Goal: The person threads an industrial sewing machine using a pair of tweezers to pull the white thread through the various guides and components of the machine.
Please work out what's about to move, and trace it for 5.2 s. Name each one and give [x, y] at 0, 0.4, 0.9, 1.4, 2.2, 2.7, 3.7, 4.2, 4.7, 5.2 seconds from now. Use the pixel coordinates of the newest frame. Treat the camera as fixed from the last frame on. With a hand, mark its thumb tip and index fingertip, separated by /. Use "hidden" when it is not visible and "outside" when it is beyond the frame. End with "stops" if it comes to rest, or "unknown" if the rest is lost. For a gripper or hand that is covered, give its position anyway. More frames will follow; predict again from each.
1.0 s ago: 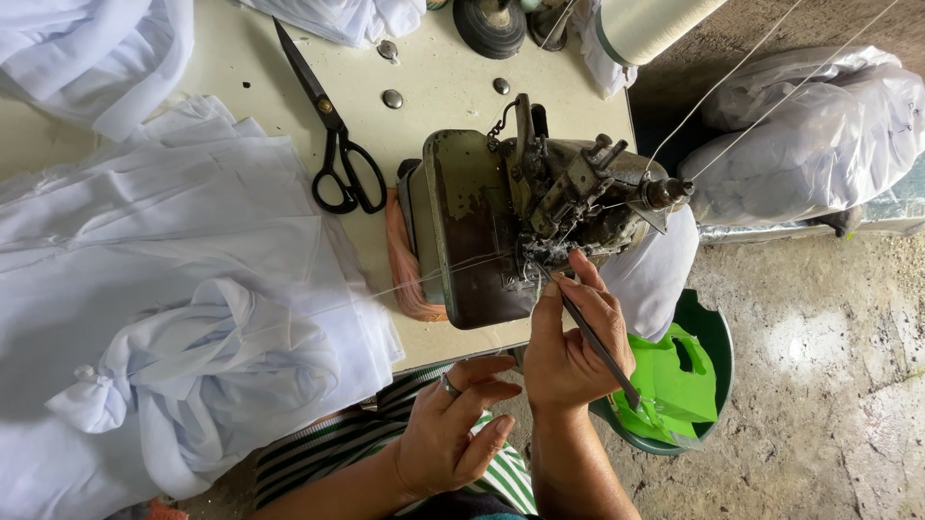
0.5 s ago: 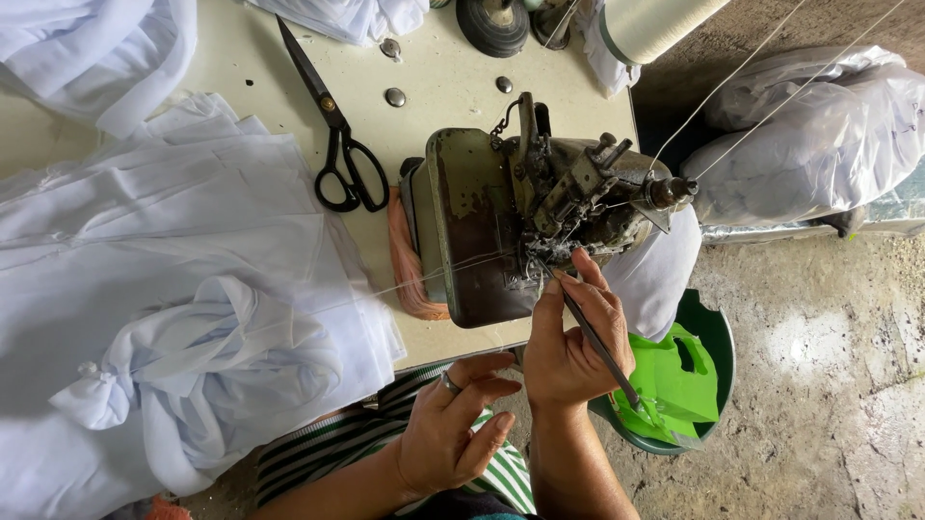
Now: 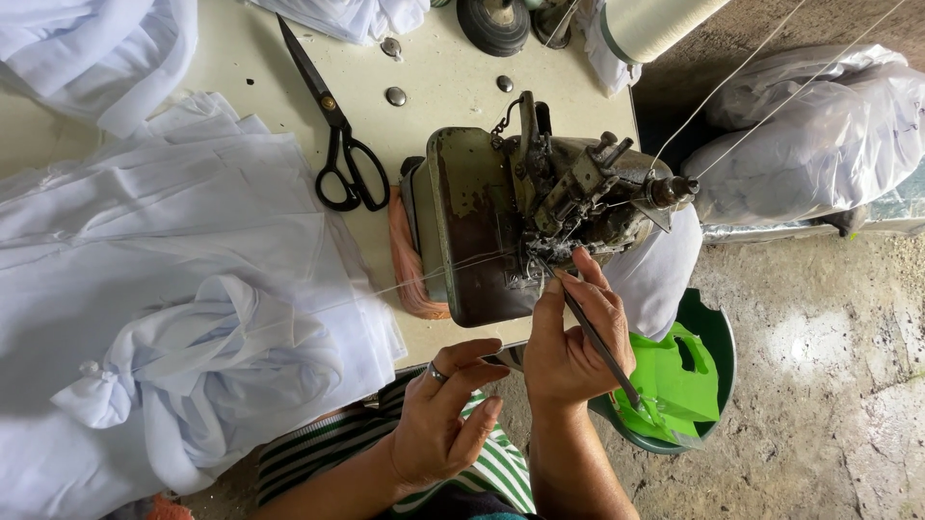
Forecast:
left hand: [492, 400]/[503, 373] [488, 396]/[500, 368] [505, 304]/[513, 264] [508, 302]/[510, 248] [506, 375]/[505, 321] [504, 373]/[503, 321] [500, 371]/[502, 321] [500, 372]/[502, 322] [495, 359]/[506, 316] [516, 280]/[525, 249]

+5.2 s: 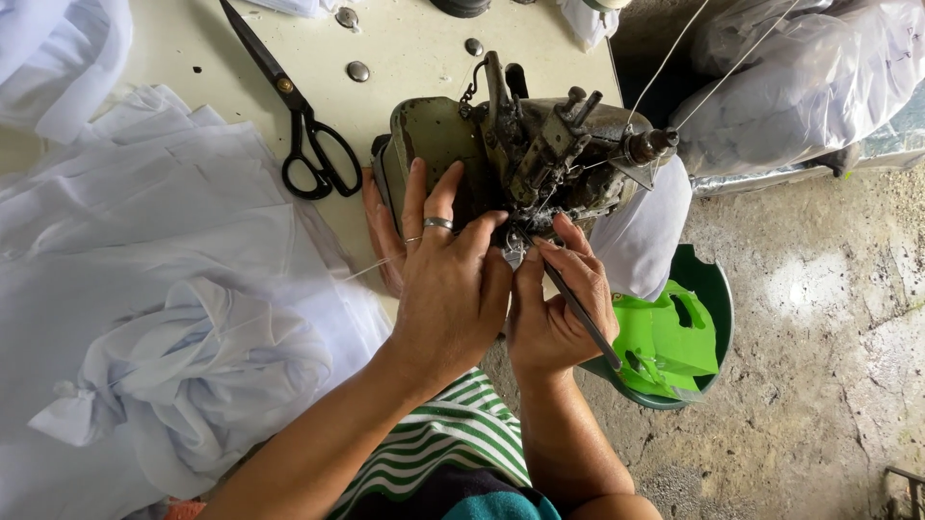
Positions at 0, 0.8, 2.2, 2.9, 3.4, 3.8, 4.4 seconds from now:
metal tweezers: [577, 306] [577, 309] [587, 307] [590, 299] [539, 321] [604, 327] [609, 335]
left hand: [496, 253]/[504, 220] [497, 243]/[508, 224] [493, 242]/[503, 225] [479, 263]/[476, 228] [450, 307]/[463, 266] [495, 241]/[507, 218] [501, 226]/[508, 216]
right hand: [539, 246]/[545, 248] [537, 244]/[544, 242] [539, 250]/[553, 248] [533, 255]/[551, 252] [514, 263]/[518, 265] [566, 266]/[575, 271] [559, 280]/[573, 286]

